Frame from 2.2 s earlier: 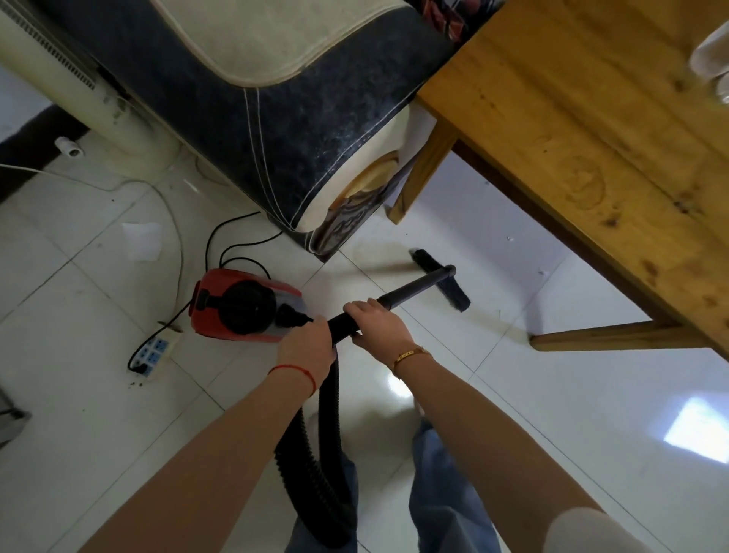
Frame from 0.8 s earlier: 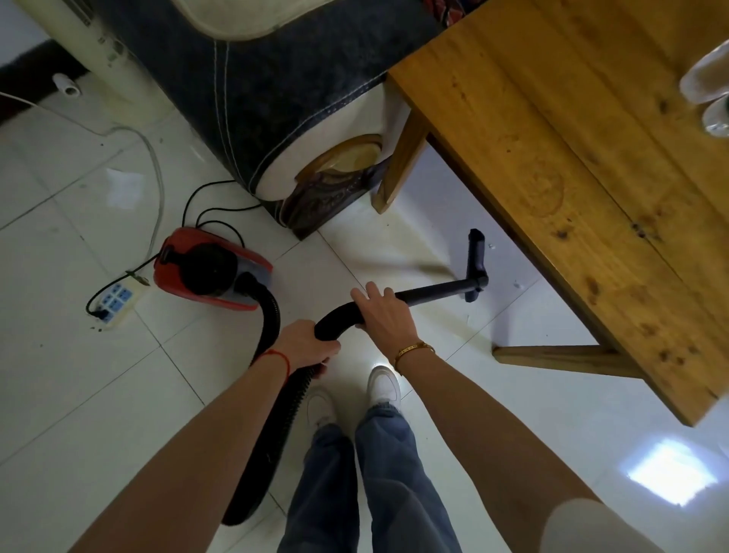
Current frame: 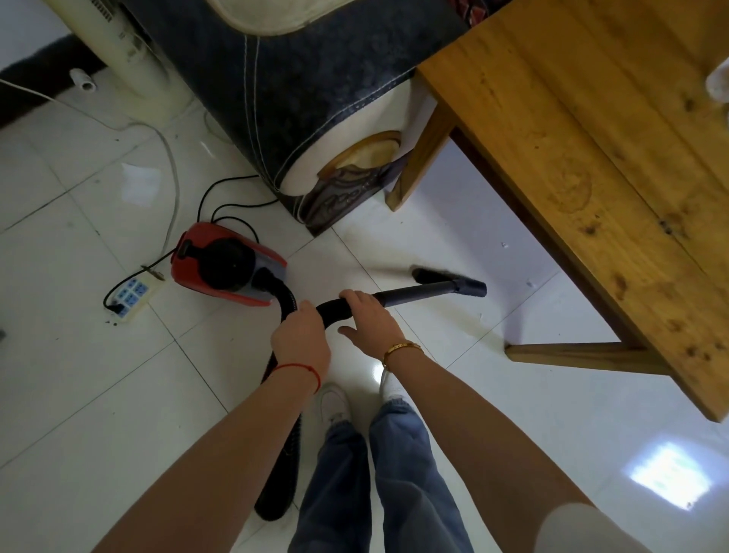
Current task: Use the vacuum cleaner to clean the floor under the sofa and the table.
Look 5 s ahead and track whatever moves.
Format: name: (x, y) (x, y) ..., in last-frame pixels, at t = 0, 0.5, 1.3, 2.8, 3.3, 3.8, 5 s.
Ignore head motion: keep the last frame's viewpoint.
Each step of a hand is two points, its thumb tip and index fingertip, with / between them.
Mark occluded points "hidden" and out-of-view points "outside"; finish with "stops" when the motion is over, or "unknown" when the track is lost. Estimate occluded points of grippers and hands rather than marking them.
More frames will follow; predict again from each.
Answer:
black vacuum wand with hose and floor nozzle: (396, 296) (392, 317) (404, 302) (424, 241) (450, 229) (433, 239) (456, 224)
left hand: (315, 335)/(305, 316) (313, 359)/(297, 346) (332, 332)/(314, 331) (365, 269)/(360, 253) (390, 240)/(391, 227) (368, 247)/(366, 233) (402, 232)/(401, 220)
right hand: (340, 329)/(341, 299) (337, 352)/(333, 322) (349, 320)/(352, 305) (389, 256)/(388, 248) (418, 232)/(420, 226) (393, 240)/(397, 231) (423, 225)/(424, 215)

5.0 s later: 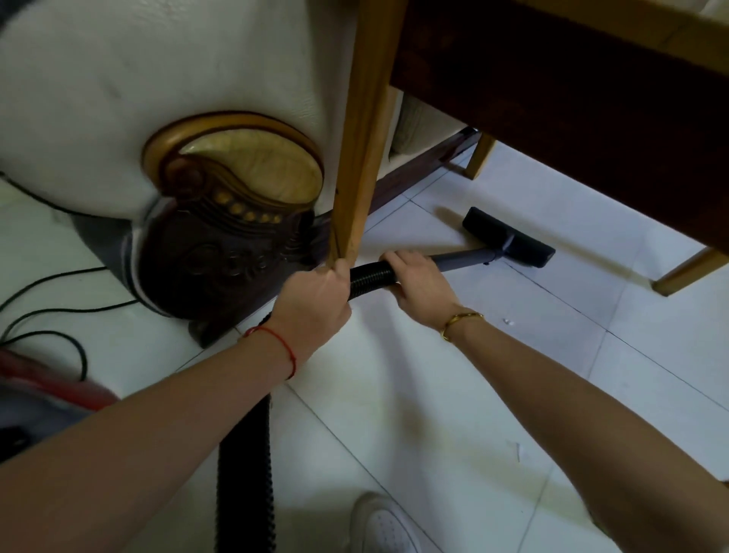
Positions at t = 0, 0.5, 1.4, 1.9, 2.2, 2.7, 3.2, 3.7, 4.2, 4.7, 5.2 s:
black vacuum wand with hose and floor nozzle: (440, 262) (366, 284) (433, 233) (436, 215) (427, 229) (438, 287) (528, 306) (588, 297) (564, 306) (498, 310) (495, 301)
left hand: (346, 288)/(340, 266) (220, 315)/(213, 284) (353, 272)/(350, 244) (360, 259)/(359, 234) (337, 295)/(338, 265) (297, 307)/(304, 281) (358, 322)/(375, 298) (467, 294)/(485, 272) (469, 332)/(457, 310) (409, 357)/(391, 361) (394, 350)/(380, 349)
right hand: (383, 282)/(383, 266) (291, 303)/(292, 284) (395, 261)/(391, 251) (403, 242)/(397, 233) (392, 257)/(386, 245) (372, 299)/(373, 287) (444, 303)/(452, 288) (524, 305)/(528, 293) (510, 319)/(510, 304) (436, 328)/(434, 308) (426, 320)/(429, 302)

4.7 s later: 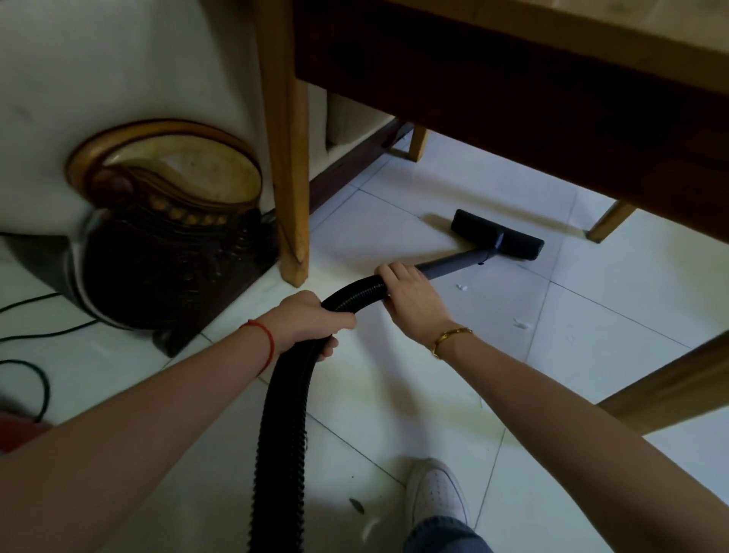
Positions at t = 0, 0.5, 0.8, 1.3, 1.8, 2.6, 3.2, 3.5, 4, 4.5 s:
black vacuum wand with hose and floor nozzle: (431, 269) (428, 262) (452, 241) (472, 227) (439, 254) (497, 263) (526, 258) (471, 255) (371, 258) (374, 233)
left hand: (354, 322)/(338, 328) (341, 320)/(328, 321) (386, 298)/(377, 296) (415, 280)/(410, 274) (357, 310)/(347, 303) (397, 295)/(391, 288) (441, 295)/(439, 291) (390, 303)/(384, 296) (277, 334)/(266, 329) (307, 296)/(297, 296)
right hand: (383, 296)/(379, 278) (374, 291)/(374, 274) (415, 272)/(415, 257) (443, 258)/(444, 241) (392, 281)/(397, 263) (435, 278)/(445, 263) (478, 279)/(475, 261) (428, 280)/(422, 261) (325, 294)/(318, 271) (339, 268)/(336, 252)

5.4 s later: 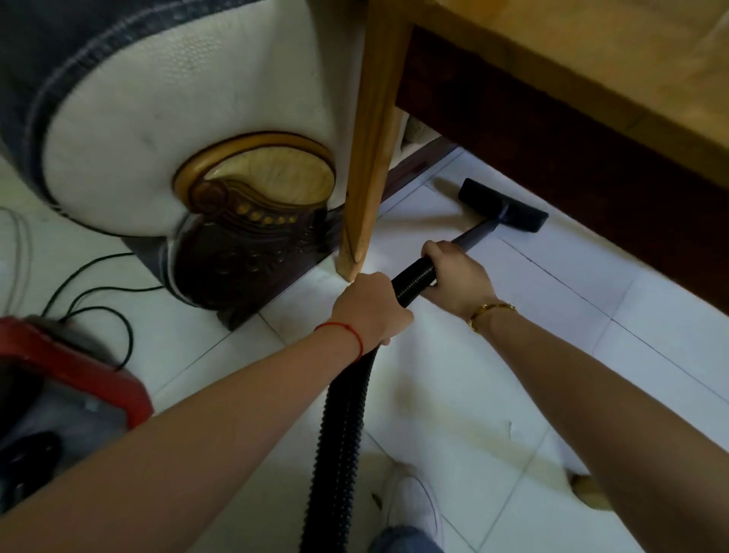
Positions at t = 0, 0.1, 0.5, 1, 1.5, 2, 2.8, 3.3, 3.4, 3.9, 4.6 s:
black vacuum wand with hose and floor nozzle: (460, 244) (462, 247) (491, 309) (562, 439) (605, 294) (524, 318) hidden (25, 489) (44, 384) (130, 214) hidden
left hand: (402, 312)/(393, 309) (397, 326)/(386, 320) (399, 473)/(379, 444) outside outside/(526, 477) unknown
right hand: (419, 286)/(427, 262) (416, 298)/(422, 275) (418, 395)/(425, 342) outside/(448, 487) (529, 427)/(520, 379) (437, 492)/(429, 436) unknown

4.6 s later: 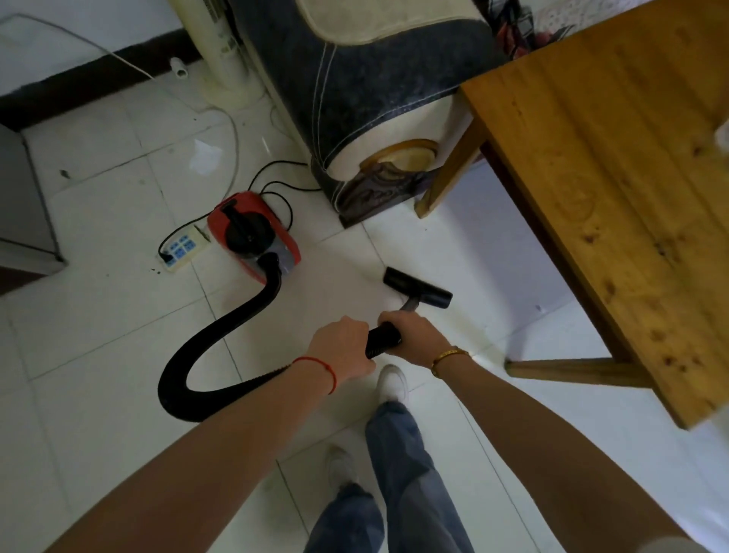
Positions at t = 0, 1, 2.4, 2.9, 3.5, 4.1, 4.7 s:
black vacuum wand with hose and floor nozzle: (407, 308) (491, 369) (483, 420) outside outside outside outside
red and grey vacuum canister: (253, 235) (253, 235) (253, 235) (293, 318) (333, 390) (410, 391) (458, 378)
left hand: (368, 356)/(363, 341) (445, 397)/(445, 384) (443, 478)/(439, 466) outside outside outside outside
right hand: (385, 346)/(385, 335) (454, 390)/(461, 380) (450, 448)/(450, 436) outside/(486, 547) outside (704, 546)/(703, 528) outside

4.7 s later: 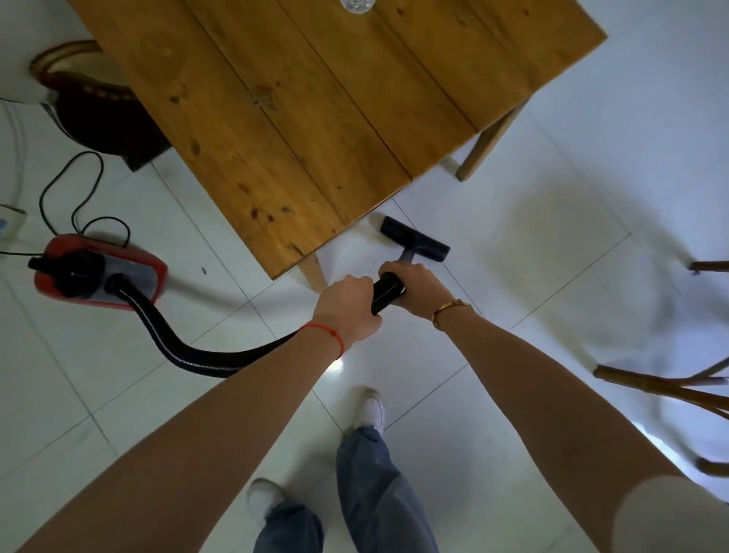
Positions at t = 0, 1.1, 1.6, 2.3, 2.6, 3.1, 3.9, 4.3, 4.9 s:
black vacuum wand with hose and floor nozzle: (391, 285) (331, 417) (382, 370) (486, 223) (500, 211) (461, 272) (459, 285) (452, 224) (430, 188)
red and grey vacuum canister: (98, 273) (81, 309) (81, 309) (158, 260) (149, 279) stops
left hand: (374, 309)/(367, 292) (284, 485)/(284, 457) (336, 428)/(335, 405) (462, 270)/(453, 254) (485, 262)/(473, 246) (447, 331)/(434, 318) (456, 341)/(438, 335) (447, 270)/(431, 263) (421, 228)/(412, 222)
right hand: (384, 297)/(384, 282) (314, 451)/(316, 437) (361, 401)/(362, 388) (465, 264)/(463, 252) (482, 255)/(480, 242) (447, 315)/(443, 302) (449, 324)/(445, 311) (441, 256)/(441, 248) (422, 211)/(418, 199)

